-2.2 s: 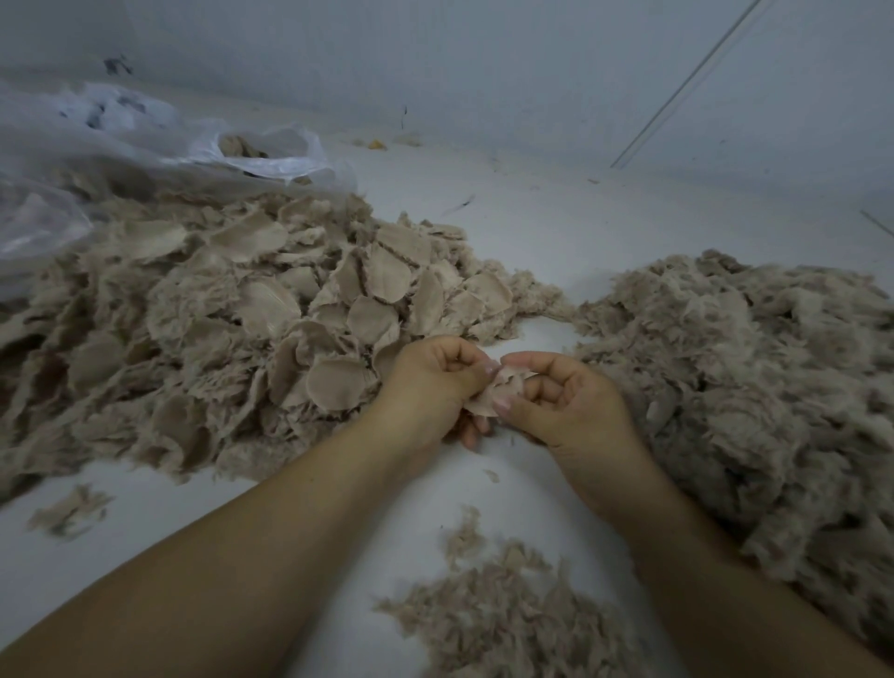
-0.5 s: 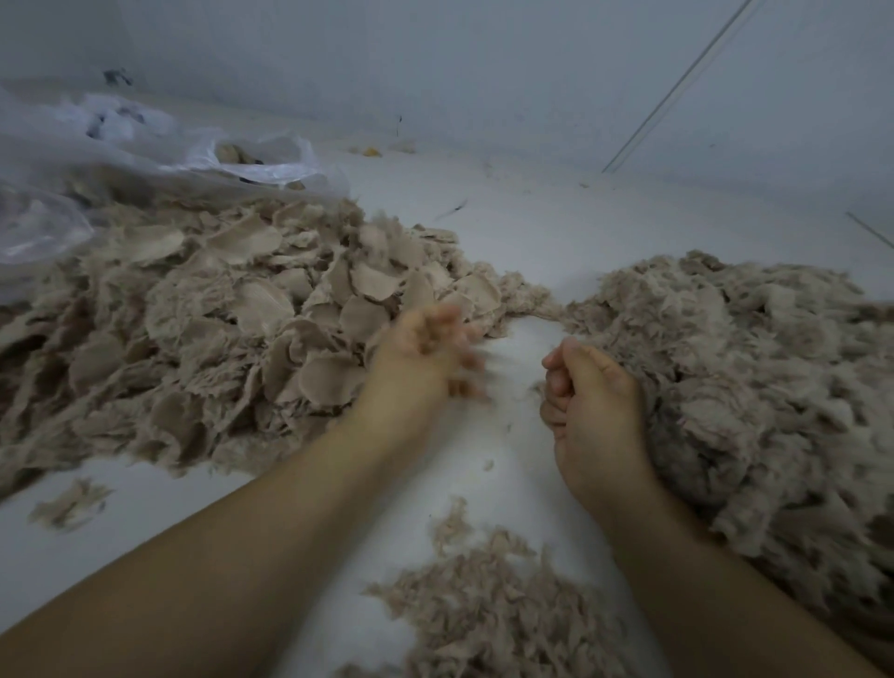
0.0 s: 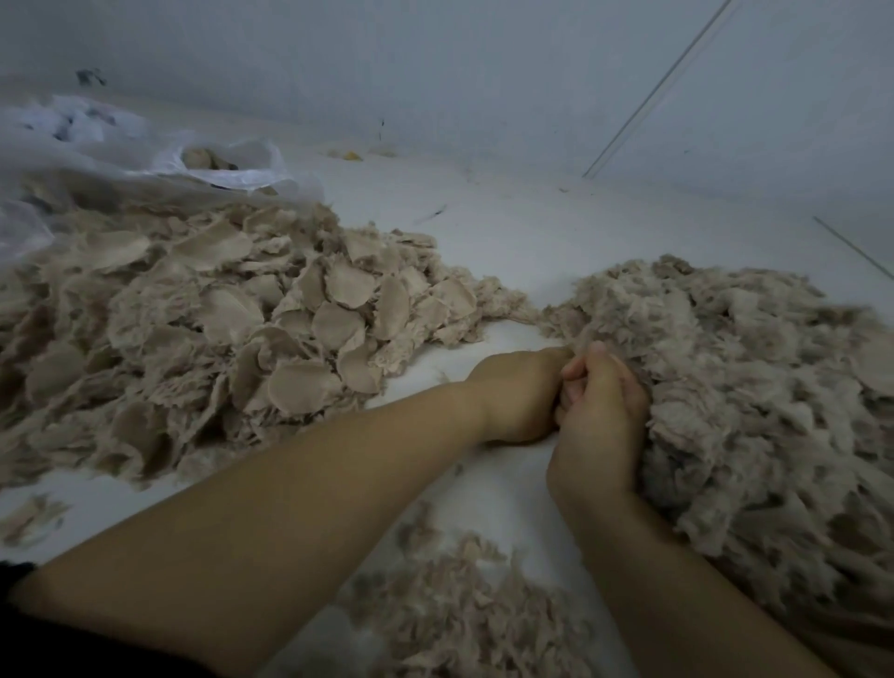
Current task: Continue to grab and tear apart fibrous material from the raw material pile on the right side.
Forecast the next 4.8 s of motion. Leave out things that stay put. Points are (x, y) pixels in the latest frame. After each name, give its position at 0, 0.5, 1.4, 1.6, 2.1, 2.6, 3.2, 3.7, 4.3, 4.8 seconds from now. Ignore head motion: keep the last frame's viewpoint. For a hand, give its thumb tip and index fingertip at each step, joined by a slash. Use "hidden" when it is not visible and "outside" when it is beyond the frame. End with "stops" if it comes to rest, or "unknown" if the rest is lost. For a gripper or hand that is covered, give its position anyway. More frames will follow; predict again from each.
flat beige fiber piece: hidden (501, 415) (459, 391) (457, 381) (415, 384) (433, 369) (467, 381) (465, 385) (471, 404) (463, 392)
left hand: (560, 398)/(574, 368) (470, 406)/(488, 404) (431, 350)/(432, 365) (420, 346)/(421, 362) (390, 339)/(388, 355) (410, 331)/(419, 339) (462, 364)/(432, 337) (442, 359)/(442, 401) (449, 380)/(432, 416) (442, 362)/(437, 398)
right hand: (589, 345)/(573, 382) (566, 353)/(539, 344) (485, 366)/(480, 382) (509, 356)/(499, 369) (561, 346)/(542, 355) (478, 379)/(476, 378) (488, 360)/(470, 376) (482, 358)/(465, 383) (491, 361)/(470, 373) (465, 372)/(457, 398)

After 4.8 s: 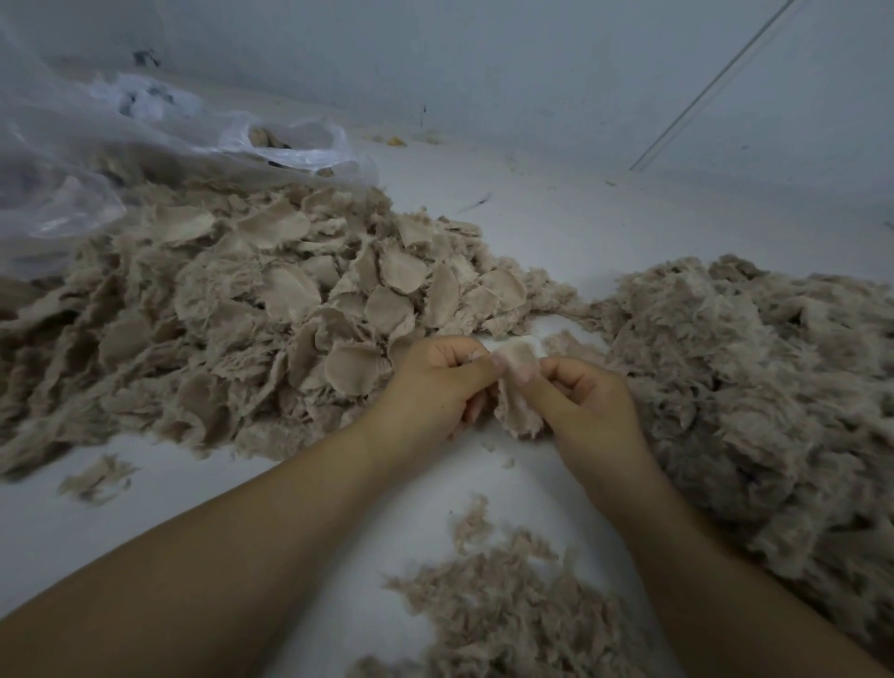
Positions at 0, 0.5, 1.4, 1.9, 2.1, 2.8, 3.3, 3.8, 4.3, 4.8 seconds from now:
flat beige fiber piece: (517, 384) (533, 367) (551, 353) (455, 257) (423, 235) hidden hidden hidden hidden hidden
ragged beige fiber piece: (539, 396) (539, 396) (539, 396) (539, 396) (515, 381) (510, 386) (531, 387) (537, 389) (532, 392) (519, 374)
left hand: (496, 353)/(491, 389) (546, 395)/(506, 439) (508, 374)/(482, 398) (470, 313)/(478, 309) (510, 395)/(506, 368) (492, 374)/(521, 366) (535, 397)/(517, 360) (500, 382)/(515, 386) (550, 383)/(513, 394) (495, 370)/(509, 354)
right hand: (519, 365)/(510, 390) (530, 358)/(535, 405) (560, 344)/(548, 390) (573, 331)/(531, 365) (575, 340)/(535, 363) (522, 359)/(509, 383) (538, 358)/(521, 373) (571, 345)/(548, 357) (553, 352)/(538, 362) (562, 347)/(543, 361)

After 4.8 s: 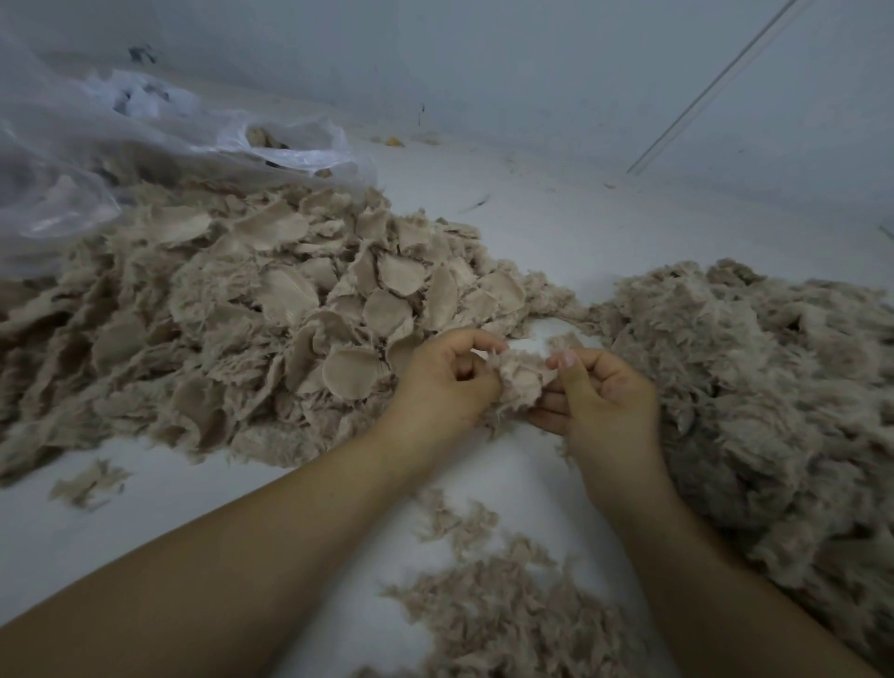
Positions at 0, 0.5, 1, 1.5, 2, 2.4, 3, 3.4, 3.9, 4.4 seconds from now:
ragged beige fiber piece: (520, 380) (519, 385) (514, 407) (484, 345) (513, 369) (529, 383) (516, 385) (505, 358) (502, 356) (494, 358)
left hand: (494, 374)/(508, 358) (467, 374)/(492, 382) (520, 387)/(515, 380) (460, 331)/(467, 346) (527, 389)/(503, 396) (541, 415)/(500, 421) (516, 368)/(500, 410) (494, 343)/(487, 395) (485, 340)/(482, 389) (491, 358)/(485, 382)
right hand: (561, 352)/(542, 365) (540, 365)/(544, 362) (526, 370)/(518, 369) (508, 416)/(485, 413) (541, 358)/(520, 375) (556, 352)/(532, 378) (535, 356)/(525, 379) (526, 381)/(514, 408) (539, 365)/(536, 387) (543, 355)/(516, 373)

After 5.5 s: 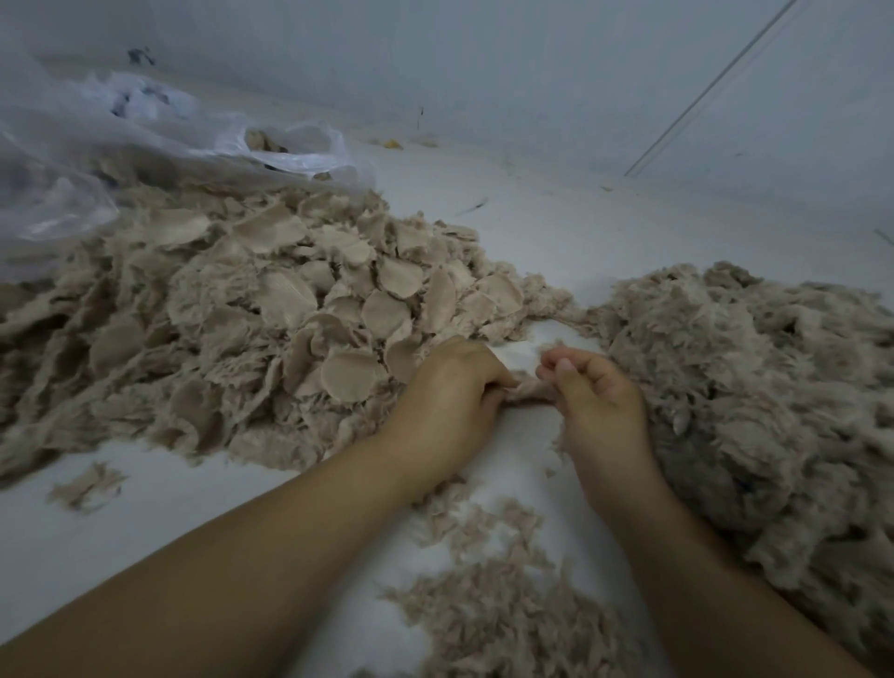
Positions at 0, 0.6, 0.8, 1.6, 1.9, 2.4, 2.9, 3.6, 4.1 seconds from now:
rounded beige fiber piece: (525, 389) (513, 384) (511, 378) (540, 367) (528, 378) (520, 374) (498, 380) (433, 227) (413, 237)
left hand: (494, 389)/(505, 386) (490, 372)/(500, 379) (486, 361)/(498, 368) (519, 396)/(517, 402) (514, 375)/(492, 384) (487, 353)/(484, 382) (454, 325)/(466, 357) (470, 297)/(467, 287) (492, 348)/(495, 369)
right hand: (558, 362)/(543, 353) (535, 379)/(520, 372) (530, 395)/(522, 392) (527, 369)/(520, 384) (527, 370)/(516, 390) (515, 379)/(508, 373) (514, 377)/(497, 395) (570, 354)/(546, 356) (508, 377)/(509, 364)

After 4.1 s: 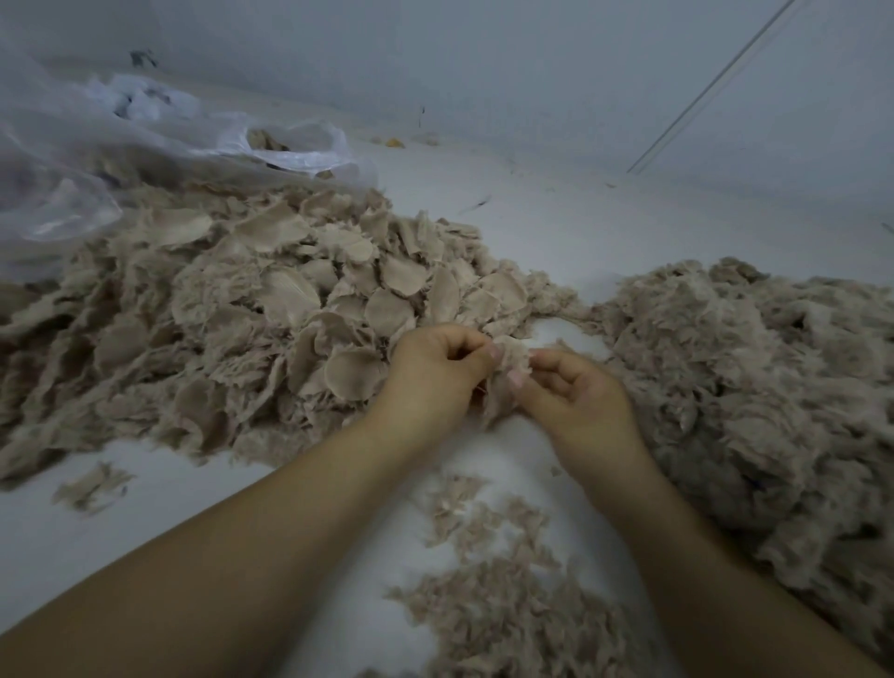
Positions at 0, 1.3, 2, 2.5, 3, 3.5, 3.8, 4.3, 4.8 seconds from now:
thin beige fiber piece: (504, 375) (521, 363) (382, 245) stops
small beige fiber scrap: hidden hidden (540, 391) (538, 397) (536, 404) (526, 401) (518, 368) (519, 395) (486, 351)
left hand: (496, 346)/(500, 367) (542, 380)/(519, 416) (487, 370)/(503, 341) (554, 419)/(570, 405) (480, 403)/(507, 400) (492, 389)/(486, 398) (504, 368)/(498, 377) (528, 386)/(490, 398) (479, 340)/(459, 381)
right hand: (512, 375)/(514, 361) (538, 366)/(530, 387) (555, 363)/(552, 345) (589, 356)/(582, 340) (583, 366)/(582, 352) (557, 381)/(557, 365) (535, 344)/(512, 381) (535, 357)/(505, 389) (505, 406)/(491, 402)

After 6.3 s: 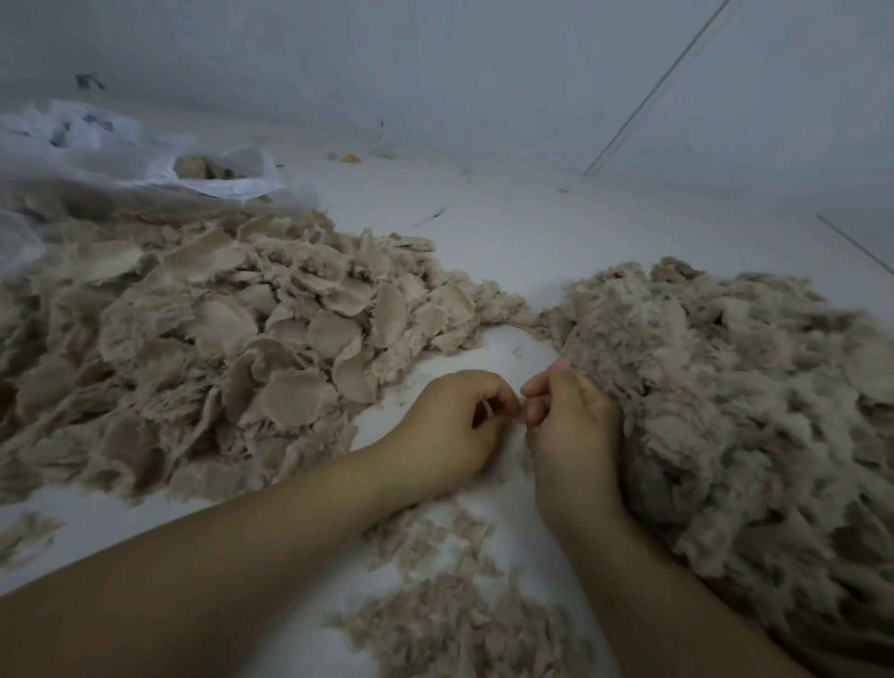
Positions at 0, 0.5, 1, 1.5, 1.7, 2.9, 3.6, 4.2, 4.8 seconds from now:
large beige fiber clump: hidden (614, 360) (544, 385) (495, 396) (489, 403) (469, 408) (449, 388) (448, 414) (457, 412)
left hand: (498, 414)/(520, 415) (577, 380)/(628, 341) (509, 401)/(522, 410) (435, 440)/(448, 448) (423, 446)/(430, 454) (462, 427)/(460, 399) (415, 378)/(410, 386) (419, 367)/(424, 390) (417, 362)/(423, 376)
right hand: (558, 361)/(523, 398) (616, 366)/(581, 395) (600, 364)/(567, 345) (586, 363)/(558, 351) (588, 362)/(565, 350) (491, 372)/(473, 357) (484, 405)/(479, 374) (476, 420)/(475, 373) (471, 372)/(465, 364)

